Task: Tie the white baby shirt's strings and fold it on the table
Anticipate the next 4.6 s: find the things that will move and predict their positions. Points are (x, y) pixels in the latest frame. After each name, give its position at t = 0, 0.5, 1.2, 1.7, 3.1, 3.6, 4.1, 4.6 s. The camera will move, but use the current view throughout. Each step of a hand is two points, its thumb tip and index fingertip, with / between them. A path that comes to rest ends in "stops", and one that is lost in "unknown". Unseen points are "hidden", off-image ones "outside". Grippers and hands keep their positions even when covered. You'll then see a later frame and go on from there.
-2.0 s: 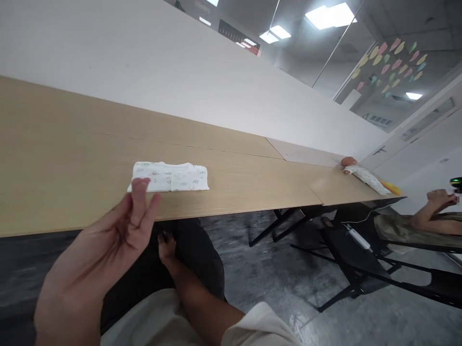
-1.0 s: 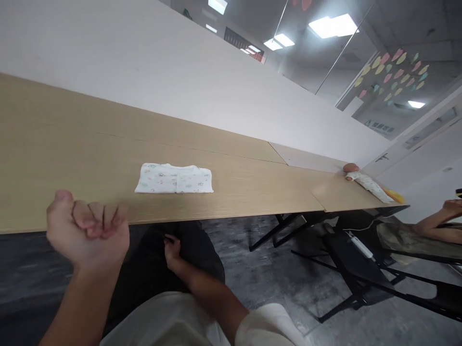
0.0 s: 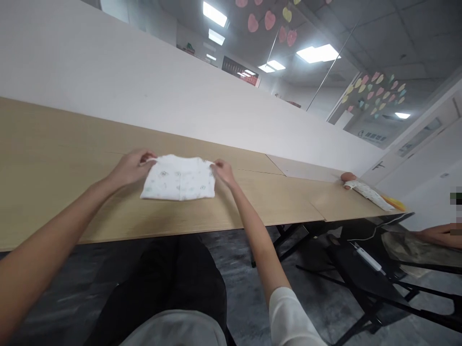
white patterned baby shirt: (180, 179) (181, 179) (177, 209) (186, 205) stops
left hand: (154, 164)/(156, 158) (149, 129)/(142, 117) (127, 186)/(120, 184) (113, 178)/(104, 177) (189, 185)/(189, 187) (191, 187)/(190, 189) (192, 194)/(189, 197) (191, 195)/(190, 196)
right hand: (213, 165)/(212, 167) (228, 139)/(228, 143) unknown

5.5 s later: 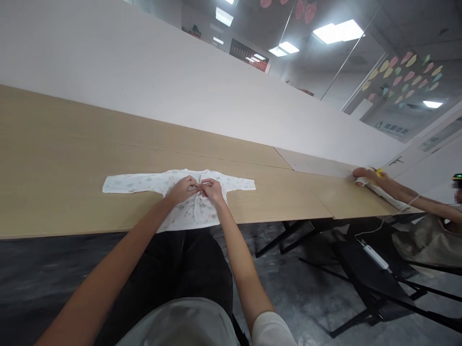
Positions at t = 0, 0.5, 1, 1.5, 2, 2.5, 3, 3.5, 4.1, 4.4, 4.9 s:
left hand: (201, 188)/(200, 189) (199, 200)/(196, 200) (196, 200)/(193, 203) (196, 200)/(198, 201) (193, 197)/(197, 197) (195, 178)/(198, 177) stops
right hand: (200, 185)/(201, 182) (203, 192)/(202, 189) (200, 202)/(202, 195) (198, 199)/(201, 194) unknown

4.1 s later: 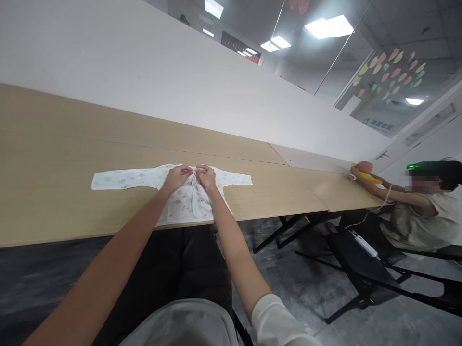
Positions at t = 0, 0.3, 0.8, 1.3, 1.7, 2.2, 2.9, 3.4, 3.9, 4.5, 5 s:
left hand: (193, 171)/(192, 172) (194, 171)/(193, 172) (192, 172)/(193, 172) (191, 173)/(192, 173) (184, 180)/(190, 182) (192, 184)/(194, 183) (192, 182)/(193, 181) (194, 180)/(193, 177) (191, 183)/(192, 183) (189, 190)/(195, 193) (193, 195)/(195, 195)
right hand: (197, 173)/(194, 168) (194, 173)/(194, 168) (195, 174)/(195, 168) (198, 175)/(196, 170) (198, 177)/(192, 176) (191, 181)/(191, 179) (196, 180)/(193, 175) (195, 183)/(192, 176) (198, 183)/(196, 178) (194, 182)/(194, 181) (195, 196)/(193, 190)

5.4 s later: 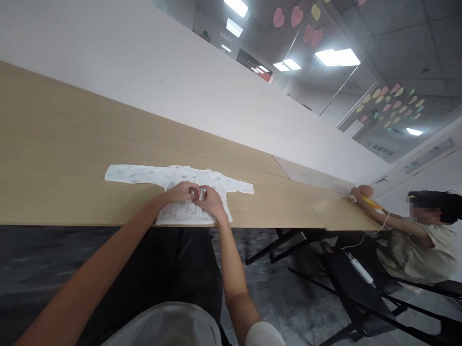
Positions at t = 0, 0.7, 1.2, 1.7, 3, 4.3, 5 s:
left hand: (198, 198)/(199, 198) (200, 196)/(200, 195) (200, 197)/(198, 196) (203, 194)/(201, 191) (174, 170)/(170, 166) unknown
right hand: (194, 202)/(199, 190) (205, 196)/(203, 187) (203, 199)/(200, 189) (202, 199)/(204, 192) (222, 176)/(221, 176) (243, 206)/(239, 207) (253, 211)/(248, 204)

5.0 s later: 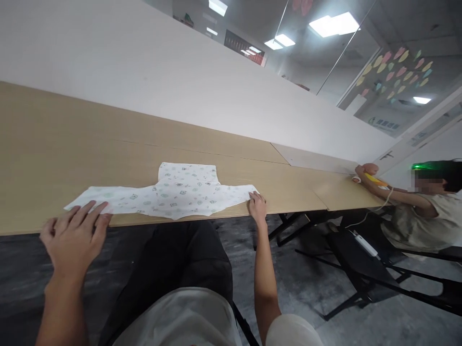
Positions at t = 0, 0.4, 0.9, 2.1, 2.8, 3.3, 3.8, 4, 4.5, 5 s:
left hand: (104, 220)/(104, 197) (94, 230)/(93, 206) unknown
right hand: (254, 199)/(248, 194) (257, 194)/(256, 189) (198, 174)/(195, 165) (174, 195)/(171, 191) (214, 194)/(210, 188) stops

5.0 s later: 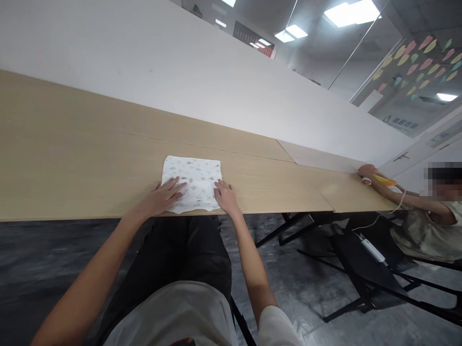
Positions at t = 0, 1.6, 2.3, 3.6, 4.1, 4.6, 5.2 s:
white patterned baby shirt: (191, 185) (192, 179) (192, 176) (191, 180) (190, 180) (190, 180) (193, 132)
left hand: (180, 194)/(187, 185) (168, 164)/(169, 167) (165, 163)/(166, 164) (171, 169)/(170, 170) (171, 169)/(170, 170) (171, 170)/(170, 170) (151, 83)/(147, 80)
right hand: (216, 190)/(212, 185) (222, 171)/(219, 171) (220, 168)/(219, 169) (219, 172)/(217, 173) (219, 172)/(217, 174) (219, 172)/(217, 174) (242, 112)/(242, 117)

